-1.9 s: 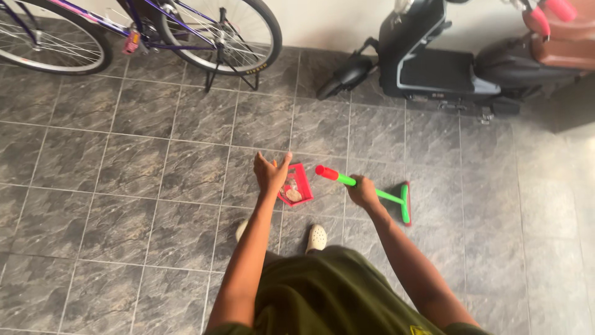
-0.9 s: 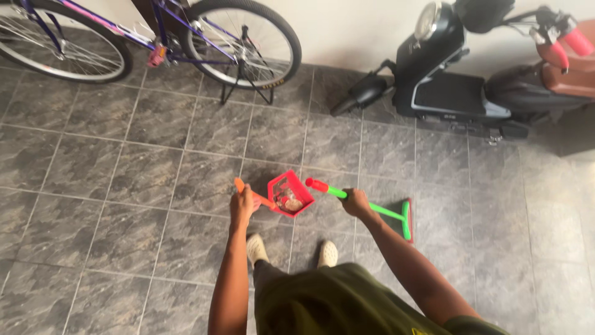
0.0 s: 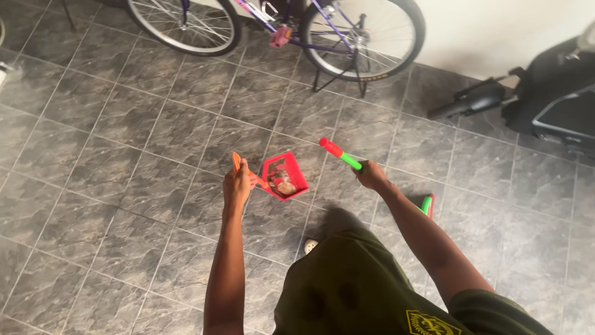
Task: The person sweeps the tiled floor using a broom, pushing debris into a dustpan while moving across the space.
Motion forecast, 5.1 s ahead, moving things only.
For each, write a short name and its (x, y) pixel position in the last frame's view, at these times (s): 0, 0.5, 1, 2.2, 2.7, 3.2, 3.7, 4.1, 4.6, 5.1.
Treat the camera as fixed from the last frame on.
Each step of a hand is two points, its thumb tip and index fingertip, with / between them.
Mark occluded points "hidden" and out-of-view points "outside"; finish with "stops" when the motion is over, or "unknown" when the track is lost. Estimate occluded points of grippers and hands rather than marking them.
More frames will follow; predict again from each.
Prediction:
green broom with red bristles: (358, 166) (313, 130) (254, 109) (218, 141) (172, 128) (169, 125) (172, 115) (172, 113) (178, 115) (136, 108)
red dustpan with long orange handle: (282, 178) (233, 154) (182, 113) (91, 98) (79, 101) (57, 92) (55, 95) (47, 94) (30, 97) (30, 97)
left hand: (242, 159)/(250, 170) (189, 138)/(201, 150) (130, 106)/(150, 120) (94, 81)/(108, 96) (88, 84)/(101, 96) (92, 78)/(101, 83) (96, 83)/(105, 83) (103, 87)/(107, 83) (102, 91)/(90, 75) (42, 66)/(55, 89)
right hand: (351, 167)/(356, 173) (300, 130)/(307, 135) (241, 107)/(255, 117) (193, 133)/(207, 133) (143, 124)/(157, 130) (144, 120)/(156, 126) (149, 107)/(159, 112) (149, 102)/(160, 110) (162, 107)/(166, 108) (159, 117)/(168, 117)

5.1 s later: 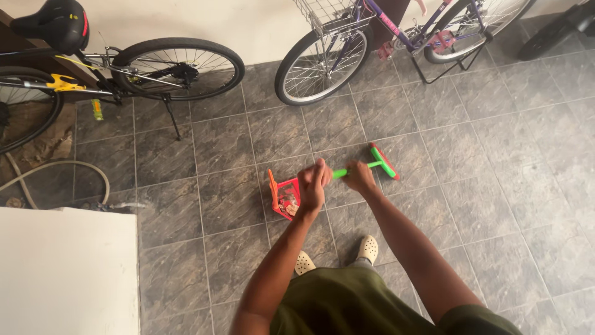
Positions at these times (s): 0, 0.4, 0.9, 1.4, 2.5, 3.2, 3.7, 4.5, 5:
green broom with red bristles: (368, 166) (330, 190) (368, 190) (394, 200) (381, 225) (361, 233) (366, 235) (420, 214) (382, 195)
left hand: (320, 159)/(327, 177) (297, 179)/(301, 204) (317, 187)/(327, 207) (376, 192)/(369, 212) (362, 221)/(349, 241) (309, 252)/(320, 256) (346, 226)/(335, 246) (391, 191)/(394, 215) (356, 183)/(359, 205)
right hand: (342, 173)/(348, 169) (327, 189)/(328, 189) (366, 190)/(369, 190) (388, 200)/(386, 196) (368, 222)/(369, 218) (357, 225)/(358, 226) (360, 233)/(358, 230) (408, 213)/(407, 211) (366, 195)/(364, 193)

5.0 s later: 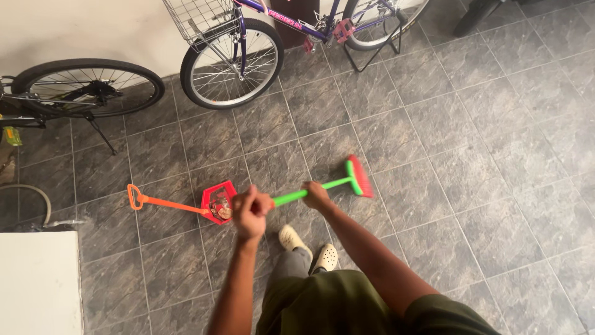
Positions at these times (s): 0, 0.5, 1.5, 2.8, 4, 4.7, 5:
green broom with red bristles: (302, 194) (341, 173) (318, 144) (393, 116) (362, 122) (260, 170) (265, 163)
left hand: (246, 189)/(256, 210) (281, 168)/(283, 184) (236, 133)/(252, 151) (357, 92)/(363, 112) (334, 129)/(342, 148) (221, 197)/(239, 207) (199, 201)/(230, 204)
right hand: (302, 193)/(300, 192) (344, 175)/(346, 173) (323, 155)/(324, 155) (386, 129)/(387, 128) (356, 128)/(354, 127) (264, 177)/(262, 176) (273, 168)/(273, 169)

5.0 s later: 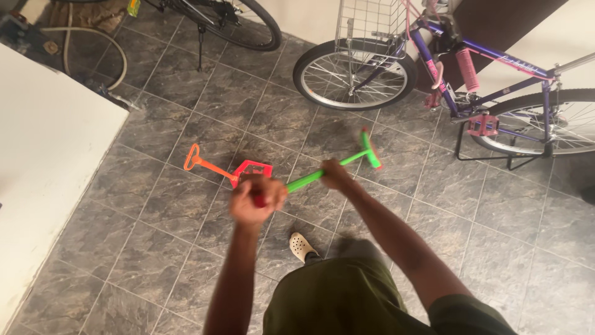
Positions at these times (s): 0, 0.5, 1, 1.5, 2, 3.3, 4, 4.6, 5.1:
green broom with red bristles: (318, 174) (343, 167) (269, 165) (340, 164) (276, 165) (297, 178) (341, 222) (301, 218) (321, 241)
left hand: (242, 183)/(264, 202) (320, 182)/(314, 201) (176, 213)/(205, 214) (307, 174)/(302, 199) (240, 192)/(248, 210) (245, 176)/(235, 200) (329, 218)/(308, 228) (228, 256)/(233, 255) (278, 233)/(271, 249)
right hand: (321, 174)/(321, 175) (342, 167)/(344, 160) (275, 168)/(278, 167) (344, 167)/(342, 163) (268, 168)/(279, 167) (292, 178)/(303, 180) (336, 219)/(338, 213) (298, 204)/(297, 200) (324, 236)/(330, 232)

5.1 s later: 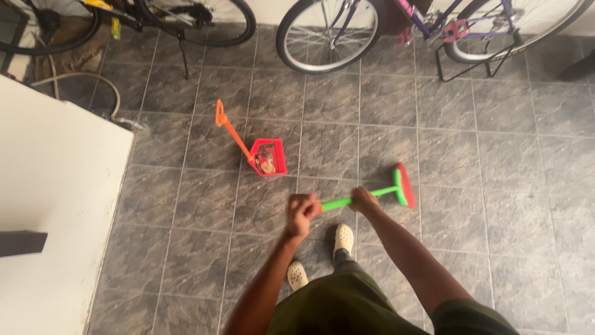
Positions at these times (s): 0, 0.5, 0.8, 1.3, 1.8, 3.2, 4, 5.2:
green broom with red bristles: (348, 201) (271, 193) (334, 217) (327, 238) (302, 215) (320, 259) (253, 259) (248, 280)
left hand: (309, 194)/(306, 214) (179, 239)/(205, 244) (247, 206)/(260, 226) (277, 230)/(269, 245) (217, 224)/(226, 249) (250, 276)/(250, 297) (193, 289)/(183, 314) (152, 292)/(161, 315)
right hand: (347, 203)/(351, 198) (280, 190)/(274, 188) (345, 216)/(345, 214) (331, 231)/(327, 225) (306, 204)/(305, 203) (322, 241)/(326, 242) (265, 240)/(265, 236) (267, 257)/(267, 252)

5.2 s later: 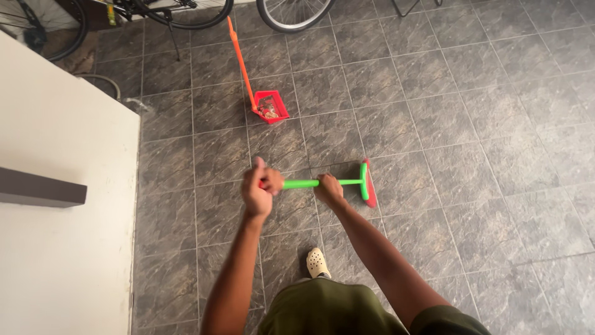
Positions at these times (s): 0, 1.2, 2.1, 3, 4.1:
green broom with red bristles: (315, 183) (326, 224) (320, 249) (313, 260) (312, 260)
left hand: (255, 159)/(261, 188) (294, 226)/(288, 258) (284, 210)/(271, 234) (265, 219)/(254, 240) (260, 210)/(246, 231)
right hand: (318, 185)/(316, 182) (319, 214)/(318, 214) (323, 245)/(326, 245) (324, 264)/(330, 263) (316, 259)/(321, 261)

